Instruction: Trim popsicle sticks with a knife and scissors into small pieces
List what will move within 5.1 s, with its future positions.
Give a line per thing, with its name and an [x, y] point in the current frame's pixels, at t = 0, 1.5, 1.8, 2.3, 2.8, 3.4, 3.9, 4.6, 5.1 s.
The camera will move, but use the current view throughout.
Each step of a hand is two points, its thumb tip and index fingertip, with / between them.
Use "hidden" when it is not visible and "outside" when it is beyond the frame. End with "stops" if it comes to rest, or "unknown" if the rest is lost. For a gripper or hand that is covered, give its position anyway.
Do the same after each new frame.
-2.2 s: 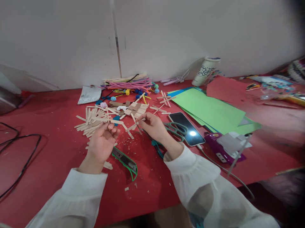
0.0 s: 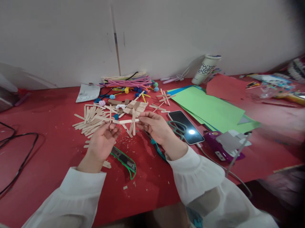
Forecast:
crossed popsicle stick star: [111, 120] [113, 124] [116, 126] [116, 126] [107, 128] [108, 124] [108, 125] [111, 125] [108, 122]
crossed popsicle stick star: [133, 121] [131, 118] [131, 119] [130, 119] [125, 121] [129, 123] [133, 121] [133, 121] [139, 131]
left hand: [111, 123]/[108, 127] [114, 126]/[112, 125] [117, 127]/[116, 126] [116, 128]/[114, 129] [112, 128]/[110, 128] [108, 126]/[107, 128] [108, 126]/[106, 128] [112, 126]/[110, 126] [108, 124]/[103, 128]
right hand: [139, 118]/[143, 116] [136, 122]/[137, 119] [137, 126]/[136, 120] [135, 125]/[135, 121] [132, 126]/[130, 122] [134, 125]/[133, 122] [137, 125]/[137, 121] [138, 125]/[137, 121] [148, 125]/[142, 120]

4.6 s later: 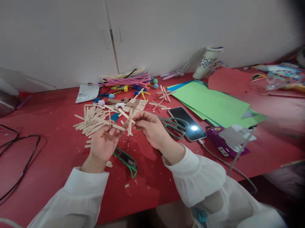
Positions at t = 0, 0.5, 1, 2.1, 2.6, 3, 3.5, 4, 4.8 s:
crossed popsicle stick star: [110, 124] [107, 121] [110, 120] [110, 118] [113, 116] [113, 117] [111, 117] [114, 118] [117, 120]
crossed popsicle stick star: [130, 120] [139, 129] hidden [131, 132] stops
left hand: [111, 125]/[109, 126] [107, 123]/[102, 128] [112, 121]/[110, 123] [111, 121]/[110, 119] [109, 122]/[110, 117] [110, 123]/[111, 117] [110, 120]/[109, 118] [113, 121]/[112, 119] [115, 123]/[115, 120]
right hand: [136, 124]/[135, 119] [148, 122]/[141, 118] [127, 134]/[128, 135] [135, 120]/[133, 118] [137, 121]/[137, 120] [136, 123]/[134, 122] [148, 115]/[140, 116] [146, 125]/[140, 124] [139, 117]/[132, 116]

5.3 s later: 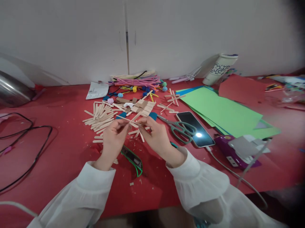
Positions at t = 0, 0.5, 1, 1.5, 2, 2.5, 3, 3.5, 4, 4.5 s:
crossed popsicle stick star: [131, 122] [130, 122] [130, 123] [131, 122] [130, 122] [130, 122] [138, 128] [139, 129] stops
left hand: [130, 125]/[129, 123] [130, 126]/[123, 123] [127, 125]/[125, 114] [128, 124]/[124, 115] [128, 124]/[120, 110] [126, 124]/[129, 119] [134, 129]/[138, 127] [135, 130]/[139, 128] [137, 130]/[140, 129] [138, 131]/[142, 129]
right hand: [140, 126]/[136, 126] [137, 126]/[138, 130] [139, 126]/[136, 128] [140, 125]/[136, 125] [139, 127]/[134, 127] [138, 127]/[135, 127] [142, 119]/[139, 115] [143, 121]/[141, 120] stops

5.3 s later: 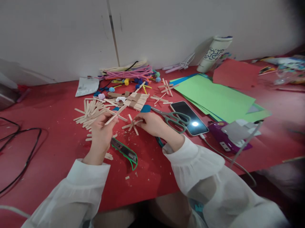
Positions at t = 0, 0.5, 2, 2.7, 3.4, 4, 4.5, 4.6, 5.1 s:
crossed popsicle stick star: [116, 114] [112, 113] [113, 114] [113, 114] [112, 113] [113, 113] [113, 112] [113, 115] [125, 122]
crossed popsicle stick star: [132, 124] [131, 118] [129, 119] [129, 121] [129, 121] [128, 121] [129, 122] [130, 124] [135, 136]
left hand: [118, 116]/[116, 117] [112, 115]/[109, 115] [114, 116]/[113, 116] [113, 115]/[112, 115] [112, 115]/[111, 119] [114, 115]/[113, 115] [115, 116]/[111, 116] [117, 116]/[113, 116] [127, 124]/[127, 120]
right hand: [139, 123]/[135, 122] [135, 117]/[133, 116] [132, 119]/[131, 116] [131, 119]/[131, 118] [133, 121]/[131, 119] [131, 121]/[131, 119] [134, 123]/[133, 121] [136, 123]/[133, 121] [130, 116]/[130, 116]

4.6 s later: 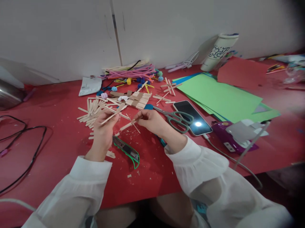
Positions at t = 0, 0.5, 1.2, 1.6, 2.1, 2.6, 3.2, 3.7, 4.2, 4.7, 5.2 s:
crossed popsicle stick star: [116, 113] [127, 120] [127, 120] [127, 120] [129, 118] [130, 117] [129, 119] [127, 120] [120, 115] [116, 113] [121, 116]
crossed popsicle stick star: [132, 123] [137, 135] [137, 135] [137, 135] [137, 135] [137, 135] [137, 135] [137, 135] [137, 135] [135, 126] [135, 120]
left hand: [119, 115]/[115, 115] [129, 122]/[129, 119] [133, 125]/[130, 114] [131, 123]/[128, 114] [131, 123]/[125, 108] [128, 123]/[127, 116] [131, 123]/[129, 123] [131, 122]/[130, 123] [124, 116]/[123, 118] [121, 114]/[120, 117] [126, 118]/[125, 120]
right hand: [138, 122]/[135, 120] [133, 114]/[132, 115] [135, 115]/[134, 114] [134, 115]/[134, 113] [136, 114]/[136, 113] [140, 112]/[136, 111] [137, 115]/[136, 114] [133, 117]/[133, 116] [139, 125]/[137, 119] [138, 124]/[140, 124] [136, 118]/[137, 118]

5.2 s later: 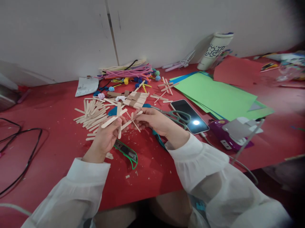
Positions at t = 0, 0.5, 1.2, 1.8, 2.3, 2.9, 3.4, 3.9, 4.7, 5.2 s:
crossed popsicle stick star: [119, 117] [114, 115] [112, 114] [114, 115] [113, 114] [118, 117] [119, 117] [117, 116] [116, 115] [122, 119]
crossed popsicle stick star: [132, 120] [134, 121] [129, 118] [130, 116] [130, 113] [129, 114] [129, 113] [129, 114] [130, 126] [132, 129]
left hand: [123, 118]/[122, 121] [119, 116]/[119, 118] [117, 116]/[116, 115] [119, 116]/[119, 116] [118, 117]/[118, 116] [123, 118]/[126, 120] [124, 119]/[127, 117] [122, 117]/[125, 118] [123, 116]/[123, 116] [127, 122]/[129, 121]
right hand: [134, 118]/[135, 118] [135, 123]/[133, 122] [134, 122]/[132, 120] [134, 118]/[132, 117] [133, 115]/[131, 115] [132, 115]/[131, 116] [133, 114]/[132, 116] [132, 115]/[130, 115] [134, 126]/[134, 126] [139, 115]/[135, 113]

